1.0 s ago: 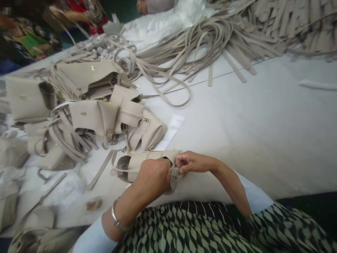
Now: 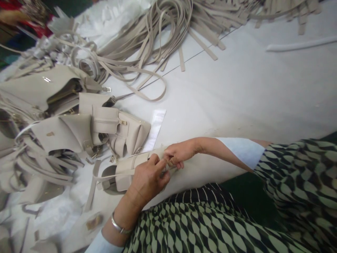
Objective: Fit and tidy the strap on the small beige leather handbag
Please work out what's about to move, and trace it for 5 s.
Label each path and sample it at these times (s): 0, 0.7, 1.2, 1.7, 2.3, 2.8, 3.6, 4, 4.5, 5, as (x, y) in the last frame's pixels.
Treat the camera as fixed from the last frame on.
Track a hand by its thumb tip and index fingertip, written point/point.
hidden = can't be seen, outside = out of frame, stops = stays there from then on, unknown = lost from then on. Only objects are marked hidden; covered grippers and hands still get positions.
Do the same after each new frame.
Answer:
small beige leather handbag: (131, 173) (138, 167) (136, 168) (137, 170) (137, 175) (136, 176) (137, 171) (135, 170) stops
beige leather strap: (111, 176) (113, 179) (105, 184) (161, 174) (159, 180) (157, 184) (156, 172) stops
left hand: (165, 170)/(166, 165) (158, 168)/(156, 164) (157, 171)/(155, 165) (160, 176)/(152, 182) (158, 183)/(151, 187) (153, 186)/(148, 189) (155, 173)/(150, 179) (158, 172)/(155, 177) (158, 173)/(153, 179) (156, 172)/(155, 177)
right hand: (173, 164)/(174, 166) (187, 155)/(186, 156) (170, 161)/(169, 160) (164, 174)/(168, 176) (167, 177)/(169, 179) (163, 184)/(166, 185) (164, 173)/(161, 170) (164, 172)/(161, 169) (163, 171)/(160, 168) (161, 172)/(160, 170)

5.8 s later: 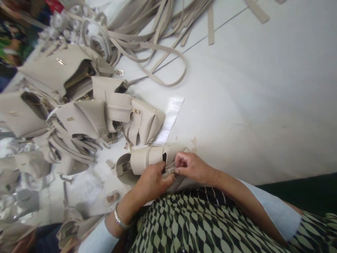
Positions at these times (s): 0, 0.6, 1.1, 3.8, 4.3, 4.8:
beige leather strap: (170, 171) (182, 189) (123, 208) hidden hidden (152, 198)
left hand: (172, 175)/(167, 177) (171, 211)/(170, 208) (164, 229)/(157, 204) unknown
right hand: (177, 170)/(178, 168) (186, 170)/(187, 169) (144, 188)/(136, 185) unknown

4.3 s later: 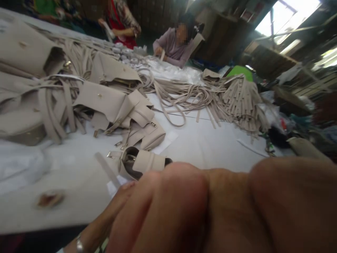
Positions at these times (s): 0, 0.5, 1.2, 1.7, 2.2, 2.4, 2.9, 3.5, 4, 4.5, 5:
small beige leather handbag: (145, 163) (145, 163) (138, 166) (134, 165) (134, 165) (134, 165) (140, 164) (142, 166) (147, 168) (161, 169) (173, 170)
beige leather strap: hidden (153, 182) (140, 191) (106, 185) (127, 128) (137, 141) (163, 178) stops
spare white sleeves: (113, 187) (113, 187) (113, 187) (113, 187) (113, 187) (113, 187) (113, 187) (113, 187) (113, 187) (133, 169) (133, 172)

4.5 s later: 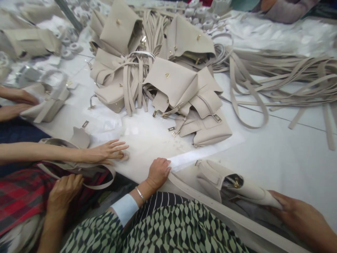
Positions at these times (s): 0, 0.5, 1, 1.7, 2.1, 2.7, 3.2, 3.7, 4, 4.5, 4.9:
small beige leather handbag: (216, 181) (231, 189) (245, 199) stops
translucent white strap sleeve: (182, 161) (181, 163) (174, 168) (163, 178) (165, 177) (171, 175) (174, 174) (170, 172) (171, 171) (174, 172) (185, 174)
spare white sleeves: (182, 162) (180, 164) (172, 170) (165, 188) (166, 187) (171, 181) (162, 179) (160, 175) (161, 174) (168, 179) (188, 186)
left hand: (169, 168)/(169, 164) (169, 167)/(170, 166) (169, 158)/(165, 162) (160, 168)/(159, 170) (163, 179)/(166, 184) (173, 172)/(171, 177) (140, 158)/(136, 156) (123, 155)/(118, 154) (123, 154)/(120, 156) (159, 166)/(162, 170) (183, 177)/(182, 180)

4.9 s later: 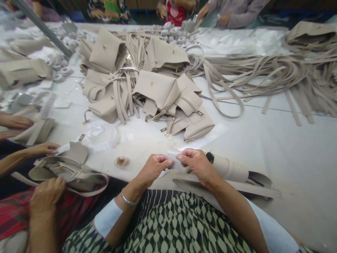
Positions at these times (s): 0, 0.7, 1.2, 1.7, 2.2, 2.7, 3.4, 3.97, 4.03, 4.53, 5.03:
beige leather strap: (240, 187) (231, 188) (174, 169) (158, 191) (146, 153) (151, 155) (154, 156) (155, 159) (156, 159) (161, 164) (176, 180)
translucent white strap sleeve: (175, 158) (148, 151) (132, 143) (132, 141) (129, 141) (138, 143) (140, 144) (141, 146) (142, 146) (126, 135) (145, 150)
spare white sleeves: (177, 166) (165, 166) stops
left hand: (174, 161)/(174, 166) (146, 150)/(145, 152) (128, 140)/(129, 142) (128, 140)/(128, 140) (126, 140)/(125, 140) (133, 142)/(134, 140) (136, 142)/(136, 143) (142, 145)/(146, 147) (146, 146)/(151, 149) (130, 134)/(135, 136) (159, 161)/(163, 164)
right hand: (176, 157)/(179, 161) (174, 182)/(175, 180) (180, 184)/(178, 187) (179, 195)/(174, 188) (151, 159)/(148, 164) (154, 160)/(160, 172) (159, 161)/(163, 171) (160, 163)/(164, 173) (160, 162)/(164, 173) (179, 178)/(185, 190) (184, 188)/(189, 192)

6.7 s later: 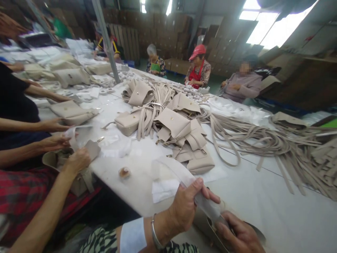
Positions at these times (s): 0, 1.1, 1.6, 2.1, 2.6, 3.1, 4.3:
beige leather strap: (208, 205) (250, 223) (261, 232) (243, 207) (243, 205) (256, 219) (241, 204)
translucent white strap sleeve: (178, 171) (228, 186) (239, 190) (235, 193) (239, 198) (242, 201) (243, 208)
left hand: (200, 179)/(207, 197) (245, 190)/(246, 205) (259, 203)/(258, 216) (267, 217)/(265, 231) (246, 208)/(247, 218) (256, 193)/(262, 209) (264, 217)/(268, 230)
right hand: (215, 220)/(215, 228) (260, 248)/(259, 252) outside (274, 243)/(258, 234) (280, 252)/outside (273, 248)/outside outside/(260, 238)

